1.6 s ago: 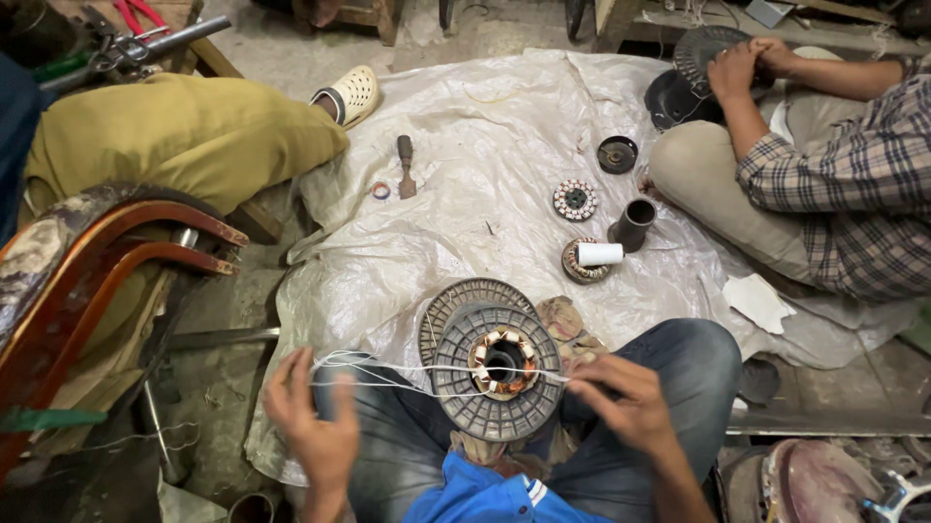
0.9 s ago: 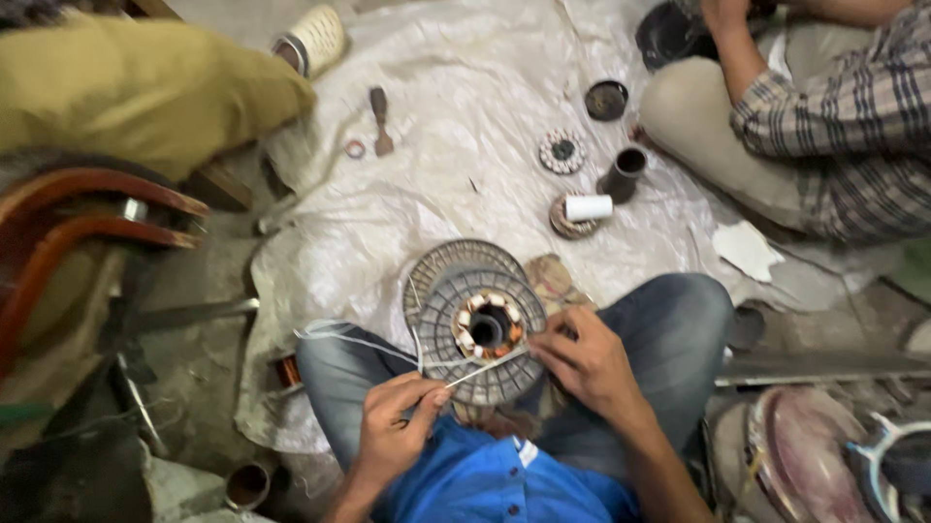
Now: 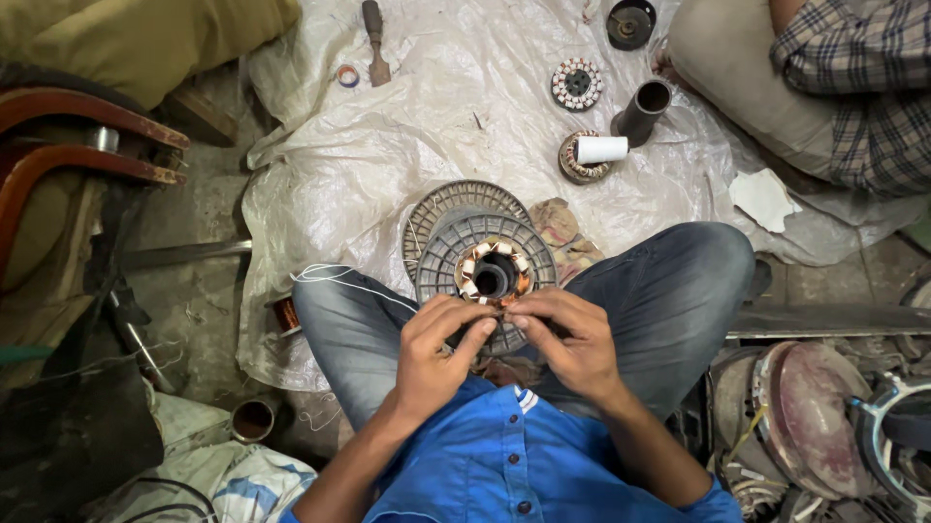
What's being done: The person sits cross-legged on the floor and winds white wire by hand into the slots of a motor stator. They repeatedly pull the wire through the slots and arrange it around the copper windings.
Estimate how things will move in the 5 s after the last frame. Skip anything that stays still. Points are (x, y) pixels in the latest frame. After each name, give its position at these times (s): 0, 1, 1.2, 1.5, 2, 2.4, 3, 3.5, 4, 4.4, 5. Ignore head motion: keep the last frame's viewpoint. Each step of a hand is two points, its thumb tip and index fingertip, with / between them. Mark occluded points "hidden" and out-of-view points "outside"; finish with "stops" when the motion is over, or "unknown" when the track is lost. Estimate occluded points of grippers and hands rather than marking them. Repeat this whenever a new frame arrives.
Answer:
white wire: (381, 295) (385, 292) (373, 285) (371, 282) (371, 284) (396, 293) (465, 322) (486, 317) (486, 314) (548, 283) (551, 277)
left hand: (494, 324)/(488, 304) (492, 308)/(489, 296) (488, 321)/(477, 272) (486, 313)/(482, 275) (480, 326)/(484, 310) (477, 341)/(479, 329) (473, 350)/(493, 347) (489, 342)/(502, 342) (487, 340)/(499, 339) (478, 341)/(483, 339) (470, 341)/(473, 337)
right hand: (521, 318)/(517, 308) (548, 289)/(550, 284) (546, 272)/(549, 267) (528, 268)/(529, 261) (510, 290)/(514, 268) (513, 341)/(513, 324) (530, 364)/(514, 341) (600, 273)/(629, 240) (545, 301)/(555, 283) (705, 230)/(714, 233) (648, 253)/(651, 254)

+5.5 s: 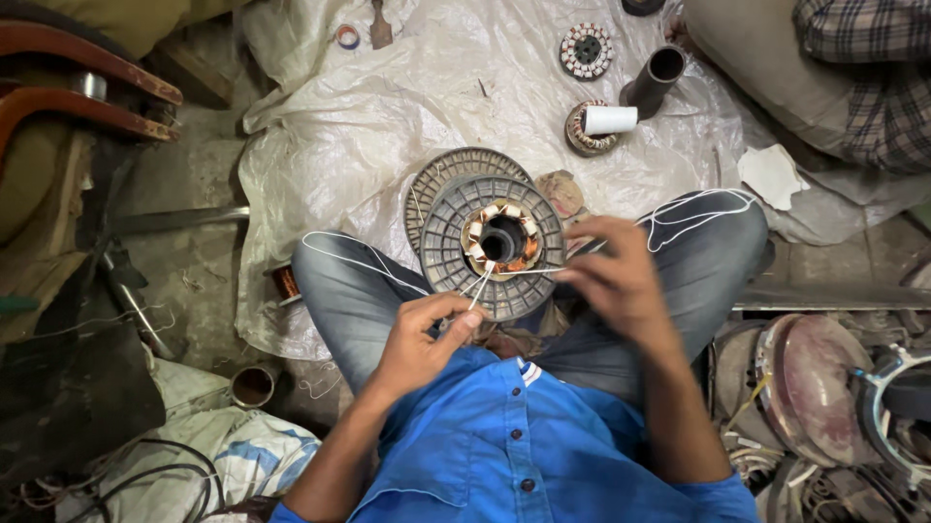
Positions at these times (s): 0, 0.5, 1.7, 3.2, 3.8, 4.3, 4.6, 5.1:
white wire: (535, 270) (535, 264) (534, 252) (512, 248) (504, 255) (507, 251) (508, 233) (505, 226)
left hand: (473, 315)/(479, 310) (476, 313)/(480, 308) (478, 313)/(484, 311) (480, 276)/(496, 256) (481, 274)/(489, 254) (486, 281)/(486, 255) (490, 272)/(482, 252) (487, 271)/(489, 255)
right hand: (571, 278)/(585, 267) (548, 282)/(558, 255) (560, 282)/(570, 241) (505, 290)/(509, 281) (492, 301)/(498, 293) (499, 278)/(502, 270) (500, 250)/(507, 245) (509, 236)/(518, 222)

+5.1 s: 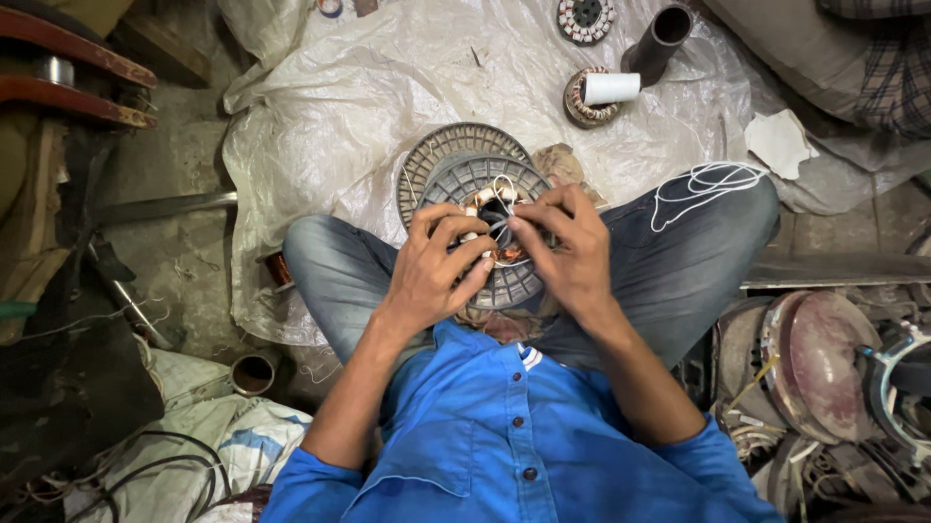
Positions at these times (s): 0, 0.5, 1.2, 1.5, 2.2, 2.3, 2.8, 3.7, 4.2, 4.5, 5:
white wire: (506, 214) (512, 244) (612, 236) (612, 256) (618, 269) (618, 265) (610, 260) (509, 241) (490, 243) (467, 234) (462, 240)
left hand: (489, 262)/(490, 245) (489, 263)/(488, 245) (487, 264)/(488, 247) (487, 264)/(488, 247) (482, 325)/(488, 310) (487, 322)/(489, 308) (510, 346)/(502, 323) (352, 260)/(346, 254) (336, 247)/(346, 246) (432, 295)/(413, 261) (285, 241)/(273, 223)
right hand: (511, 225)/(520, 210) (529, 280)/(544, 267) (511, 303)/(519, 284) (488, 343)/(488, 326) (538, 336)/(534, 326) (557, 322)/(555, 313) (526, 328)/(531, 315) (582, 248)/(588, 236) (555, 250)/(561, 239) (535, 284)/(540, 272) (578, 248)/(583, 237)

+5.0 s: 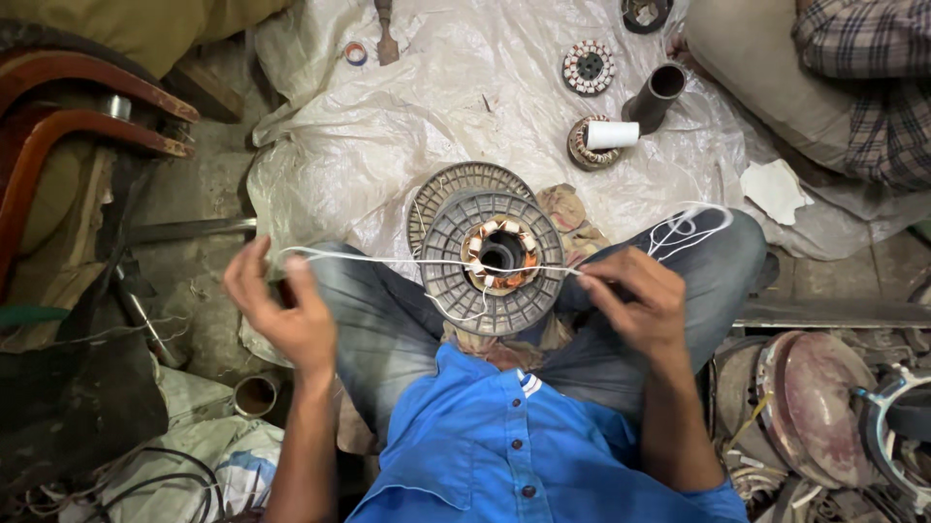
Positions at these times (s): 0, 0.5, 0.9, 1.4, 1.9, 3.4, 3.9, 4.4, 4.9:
white wire: (465, 264) (458, 269) (443, 249) (453, 254) (449, 268) (499, 346) (487, 345) (486, 362) (481, 359)
left hand: (304, 260)/(295, 243) (332, 256)/(347, 264) (476, 325)/(469, 286) (415, 288)/(394, 248) (357, 275)/(366, 271) (481, 349)/(479, 322) (490, 312)/(487, 304) (487, 294)/(479, 267) (490, 301)/(485, 262)
right hand: (572, 276)/(577, 266) (565, 281)/(571, 270) (503, 313)/(509, 301) (527, 295)/(532, 283) (571, 269)/(576, 259) (564, 297)/(570, 274) (525, 314)/(523, 298) (550, 261)/(551, 257) (518, 261)/(518, 255)

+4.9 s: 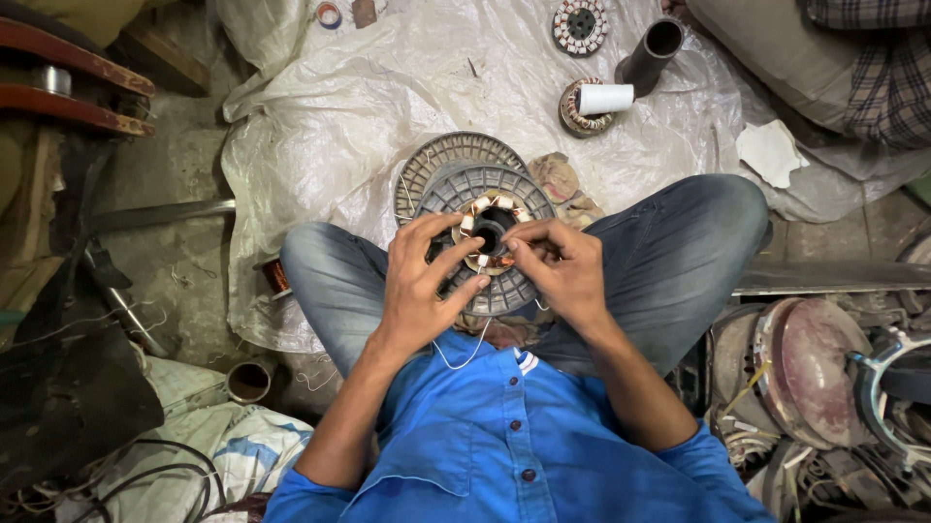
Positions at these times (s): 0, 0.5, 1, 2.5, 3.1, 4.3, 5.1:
white wire: (477, 346) (480, 338) (475, 312) (588, 236) (578, 235) (589, 233) (587, 228)
left hand: (485, 285)/(478, 245) (483, 306)/(478, 295) (505, 335)/(503, 323) (482, 321)/(494, 319) (493, 327)/(503, 321) (478, 316)/(489, 308) (479, 310)/(490, 304)
right hand: (513, 242)/(514, 235) (519, 266)/(524, 241) (473, 410)/(467, 384) (747, 183)/(759, 184) (582, 250)/(601, 235) (743, 184)/(751, 193) (604, 236)/(626, 206)

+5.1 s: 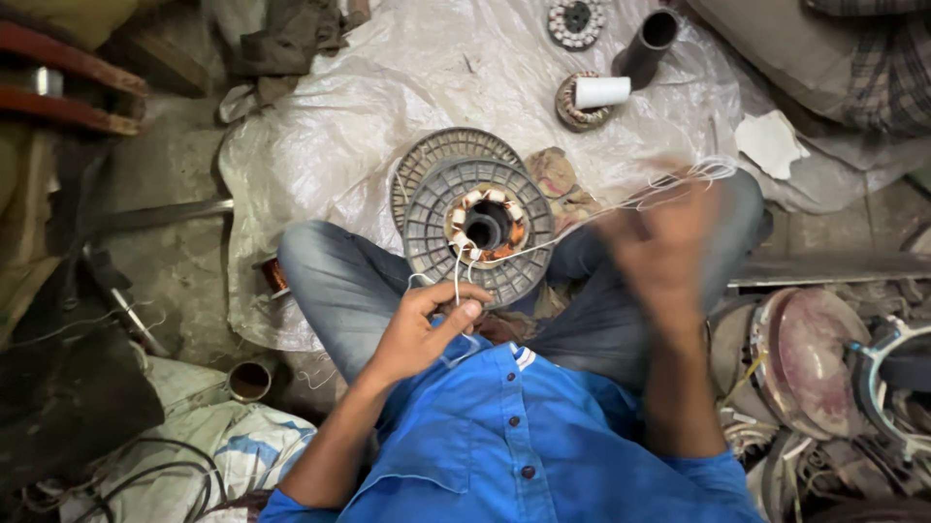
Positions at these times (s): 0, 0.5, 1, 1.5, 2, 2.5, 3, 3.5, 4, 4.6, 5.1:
white wire: (582, 222) (598, 227) (590, 235) (606, 211) (640, 199) (639, 197) stops
left hand: (474, 306)/(485, 300) (471, 311)/(482, 309) (459, 308)/(468, 301) (463, 282)/(476, 270) (472, 249)/(477, 230) (475, 263)/(478, 247) (477, 264)/(485, 247) (478, 260)/(481, 245) stops
right hand: (599, 230)/(621, 199) (762, 171)/(784, 174) (639, 229)/(645, 233) (548, 257)/(553, 243) (497, 274)/(500, 265) (497, 277)/(502, 271) (492, 286)/(497, 276) (495, 281)/(502, 274) (495, 242)/(498, 236) (495, 235)/(502, 220) (535, 272)/(546, 262)

